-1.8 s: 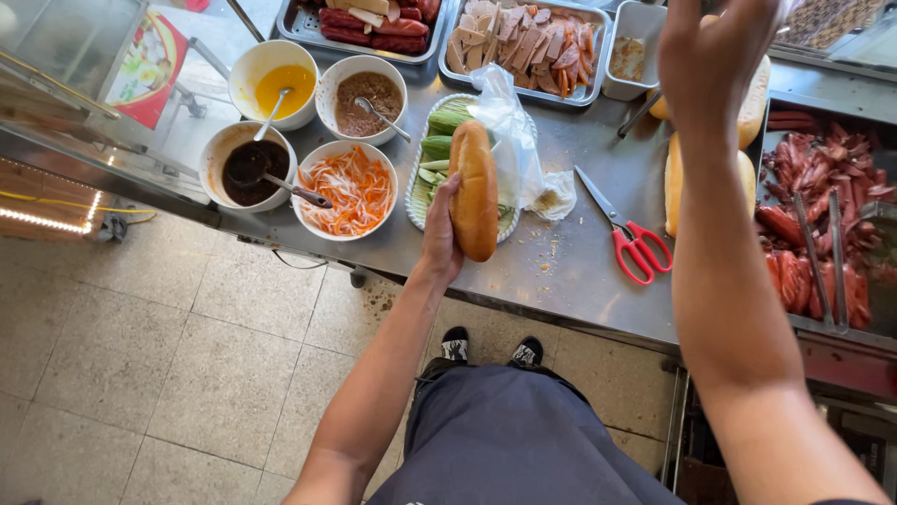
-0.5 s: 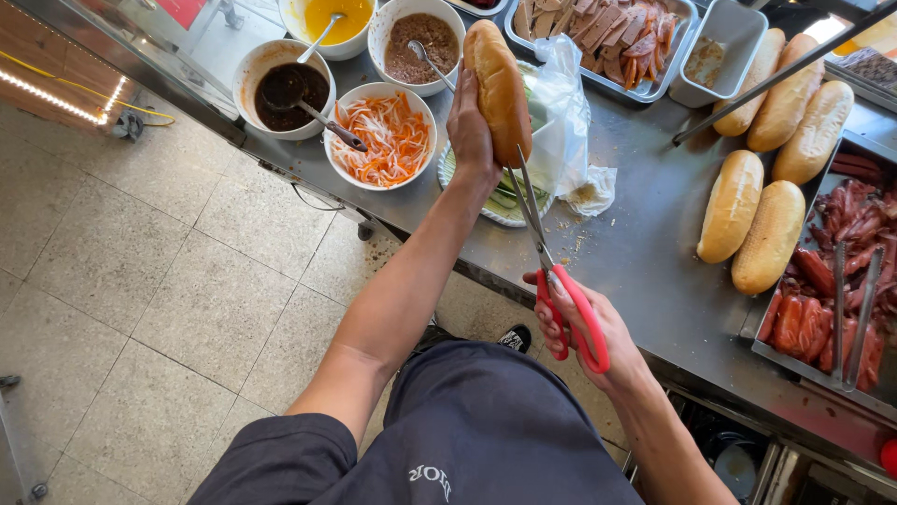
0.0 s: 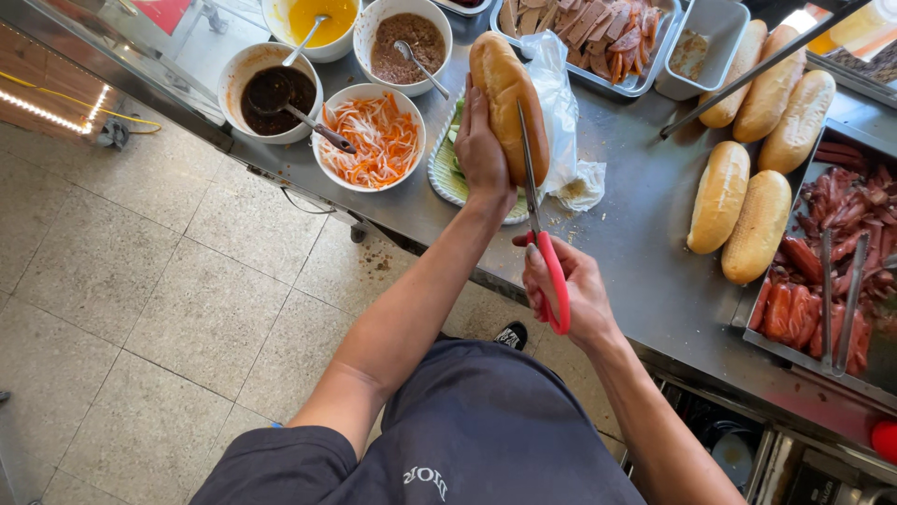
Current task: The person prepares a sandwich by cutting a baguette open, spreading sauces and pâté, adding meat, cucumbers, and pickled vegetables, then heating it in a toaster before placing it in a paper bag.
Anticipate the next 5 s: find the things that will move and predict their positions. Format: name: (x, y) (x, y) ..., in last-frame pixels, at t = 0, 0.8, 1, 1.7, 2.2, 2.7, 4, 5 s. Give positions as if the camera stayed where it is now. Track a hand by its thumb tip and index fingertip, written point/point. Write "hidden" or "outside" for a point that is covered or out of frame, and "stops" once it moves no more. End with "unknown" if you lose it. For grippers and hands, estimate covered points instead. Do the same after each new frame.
baguette: (509, 109) (556, 180) (514, 165) (518, 186) (433, 156) (417, 95) (235, 81) (236, 68)
red-handled scissors: (540, 231) (583, 231) (609, 243) (646, 212) stops
metal spoon: (304, 39) (304, 39) (304, 39) (304, 39) (304, 39) (304, 39) (304, 39) (331, 13)
left hand: (470, 94)/(472, 72) (533, 166)/(529, 131) (494, 142)/(487, 141) (519, 230)/(500, 154) (416, 181)/(411, 120) (401, 135)/(396, 71) (285, 137)/(192, 68) (288, 124)/(194, 48)
right hand: (531, 253)/(515, 246) (589, 238)/(574, 267) (600, 267)/(600, 266) (526, 218)/(562, 126) (450, 178)/(472, 86) (434, 121)/(427, 53) (334, 67)/(308, 36) (354, 10)/(351, 14)

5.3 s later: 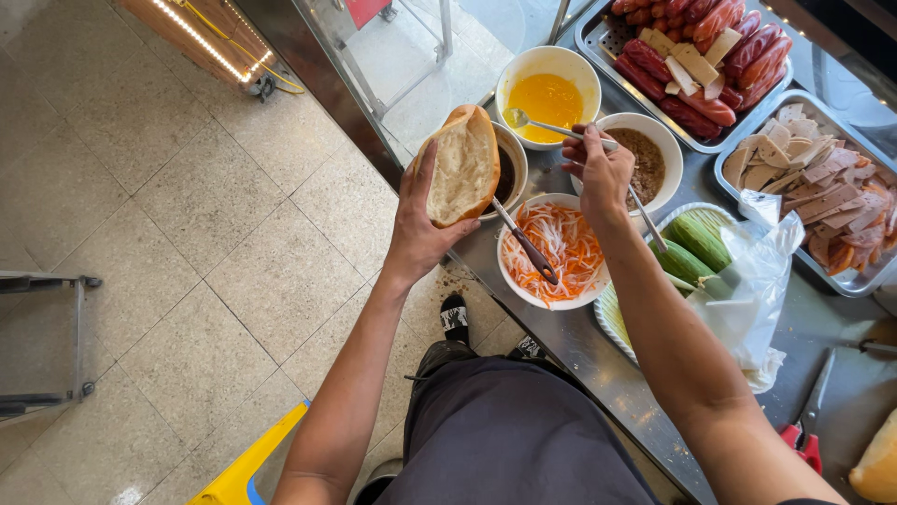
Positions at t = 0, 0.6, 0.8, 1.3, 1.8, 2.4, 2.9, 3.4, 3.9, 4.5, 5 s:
baguette: (460, 166) (512, 135) (536, 143) (513, 133) (529, 146) (545, 154) (549, 158) (596, 156) (593, 152) (565, 162) (840, 332)
metal spoon: (555, 129) (536, 216) (609, 139) hidden hidden hidden hidden (554, 125) stops
metal pâté fork: (643, 210) (643, 210) (643, 210) (643, 210) (632, 195) (620, 205) (619, 206) (629, 167) (647, 182) (618, 206) (624, 178)
left hand: (482, 229)/(433, 141) (518, 204)/(493, 103) (535, 224)/(518, 122) (509, 204)/(504, 111) (523, 211)/(512, 116) (539, 219)/(528, 123) (544, 223)/(534, 127) (580, 227)/(592, 125) (567, 235)/(585, 126) (546, 245)/(546, 127) (751, 398)/(838, 276)
right hand: (591, 126)/(574, 126) (569, 262)/(563, 245) (645, 164)/(630, 153) (614, 228)/(604, 214) (627, 233)/(669, 189) (633, 214)/(628, 204) (636, 220)/(630, 212) (653, 215)/(657, 195) (707, 200)/(692, 191) (632, 211)/(632, 203) outside

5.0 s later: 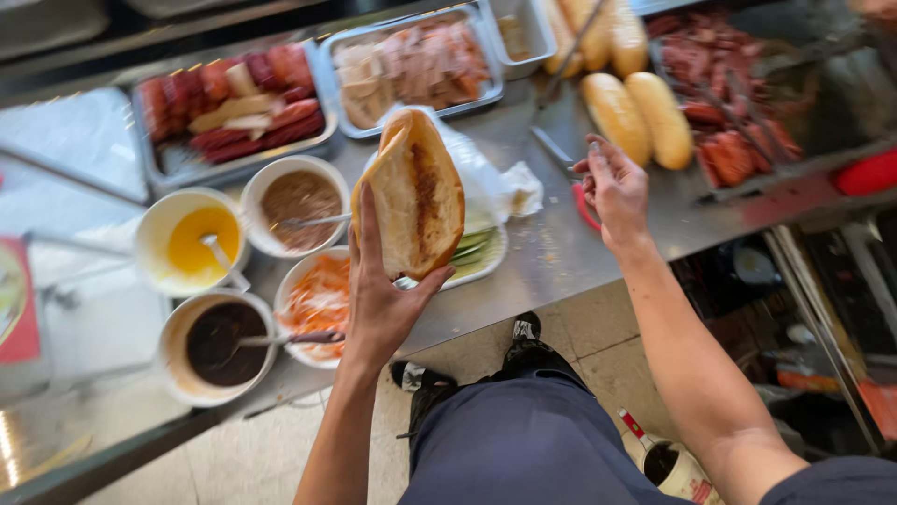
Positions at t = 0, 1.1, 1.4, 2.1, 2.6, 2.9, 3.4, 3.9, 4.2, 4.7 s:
baguette: (413, 194) (752, 160) (746, 159) (813, 132) (773, 122) (709, 143) (581, 205) (378, 271) (307, 245) (229, 210)
red squeeze bottle: (866, 174) outside outside outside outside (809, 187) (809, 187) (809, 187) hidden hidden
metal tongs: (747, 119) (747, 119) (747, 119) (747, 119) (747, 119) (744, 111) (647, 132) (455, 126) (331, 133) (217, 95)
left hand: (449, 271)/(357, 179) (766, 222)/(730, 136) (761, 223)/(717, 139) (813, 199)/(783, 108) (790, 163)/(734, 102) (717, 180)/(682, 122) (598, 239)/(550, 198) (416, 300)/(335, 282) (354, 271)/(257, 255) (284, 224)/(175, 225)
right hand: (594, 148)/(586, 138) outside (896, 176)/outside outside outside/(871, 159) (758, 144)/(781, 121) (691, 155)/(683, 135) (476, 146)/(483, 122) (355, 150)/(353, 121) (251, 97)/(242, 81)

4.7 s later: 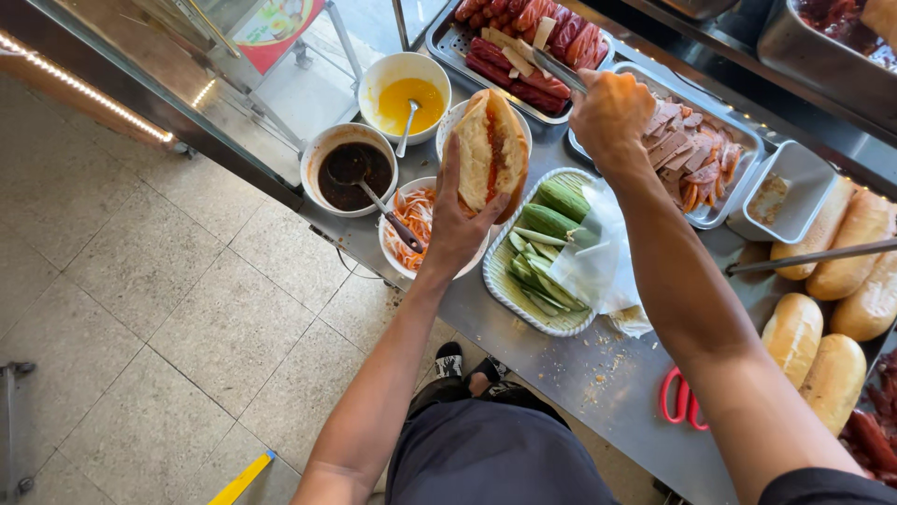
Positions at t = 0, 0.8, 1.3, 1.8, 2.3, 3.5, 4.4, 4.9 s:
baguette: (488, 154) (483, 105) (474, 108) (466, 96) (448, 87) (490, 216) (460, 156) (461, 110)
metal tongs: (552, 69) (579, 94) (567, 99) (535, 104) (561, 91) (654, 289) (584, 106) (566, 91)
cucumber strip: hidden hidden hidden hidden hidden (550, 244) (462, 155) (462, 110)
tan pork roll slice: hidden hidden hidden (480, 30) (517, 19) hidden (529, 56) hidden
left hand: (505, 197)/(452, 131) (501, 141)/(450, 71) (490, 148)/(445, 76) (488, 135)/(431, 63) (474, 134)/(412, 65) (487, 267)/(463, 185) (468, 205)/(419, 119) (474, 154)/(427, 75)
right hand: (574, 93)/(580, 77) (587, 121)/(593, 112) (568, 120)/(589, 100) (540, 129)/(548, 118) (562, 117)/(580, 102) (663, 327)/(675, 299) (586, 128)/(607, 114) (565, 108)/(580, 94)

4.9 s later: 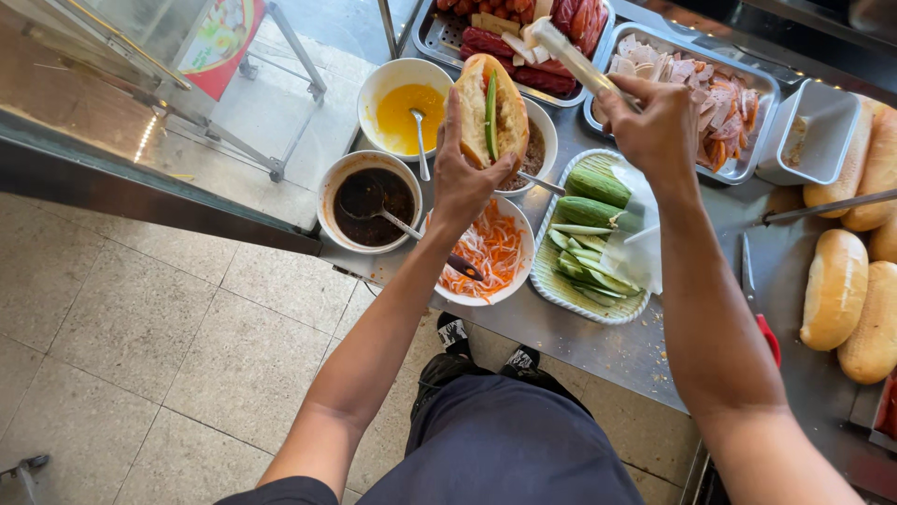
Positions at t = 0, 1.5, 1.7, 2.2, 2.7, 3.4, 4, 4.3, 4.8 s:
baguette: (491, 115) (472, 100) (472, 96) (622, 143) outside outside outside outside outside
metal tongs: (582, 67) (592, 75) (582, 96) (806, 230) outside outside outside outside outside
cucumber strip: (492, 115) (477, 126) (477, 128) hidden hidden hidden hidden hidden hidden
tan pork roll slice: hidden (477, 97) (476, 94) (618, 175) outside outside outside outside outside
pale pork roll slice: (537, 32) (472, 61) (470, 57) (625, 137) outside hidden hidden hidden hidden
pale pork roll slice: hidden (547, 33) (515, 35) (637, 102) outside outside hidden hidden hidden
left hand: (511, 158)/(447, 85) (498, 145)/(427, 80) (499, 142)/(426, 73) (633, 213)/(574, 122) outside/(875, 253) outside outside outside outside
right hand: (603, 91)/(613, 72) (598, 96)/(610, 77) (606, 131)/(615, 112) (810, 273)/(834, 249) outside outside outside outside outside

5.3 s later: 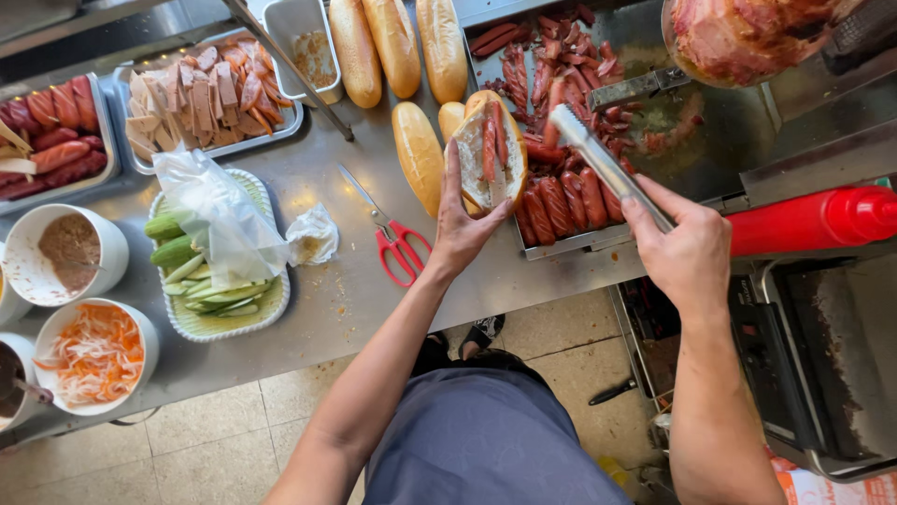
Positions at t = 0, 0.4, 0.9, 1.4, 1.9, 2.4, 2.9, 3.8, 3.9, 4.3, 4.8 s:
baguette: (491, 151) (423, 185) (110, 363) outside outside outside outside outside outside outside outside
metal tongs: (611, 171) (495, 245) (194, 319) (24, 386) (44, 387) (36, 377) outside outside outside outside outside
red sausage strip: (500, 135) (430, 160) (91, 340) outside outside outside outside hidden hidden hidden hidden
red sausage strip: (488, 149) (428, 178) (105, 357) outside outside outside outside hidden hidden hidden hidden
red sausage strip: (554, 116) (416, 212) (126, 386) outside outside outside outside outside outside outside outside
left hand: (509, 206)/(450, 138) (461, 238)/(380, 178) (183, 388)/(52, 379) outside (19, 475)/outside (20, 456)/outside (18, 427)/outside outside outside outside outside
right hand: (626, 203)/(643, 178) (524, 276)/(530, 233) (237, 363)/(241, 312) (68, 392)/(49, 364) (84, 394)/(65, 366) (70, 383)/(46, 359) outside outside outside outside outside

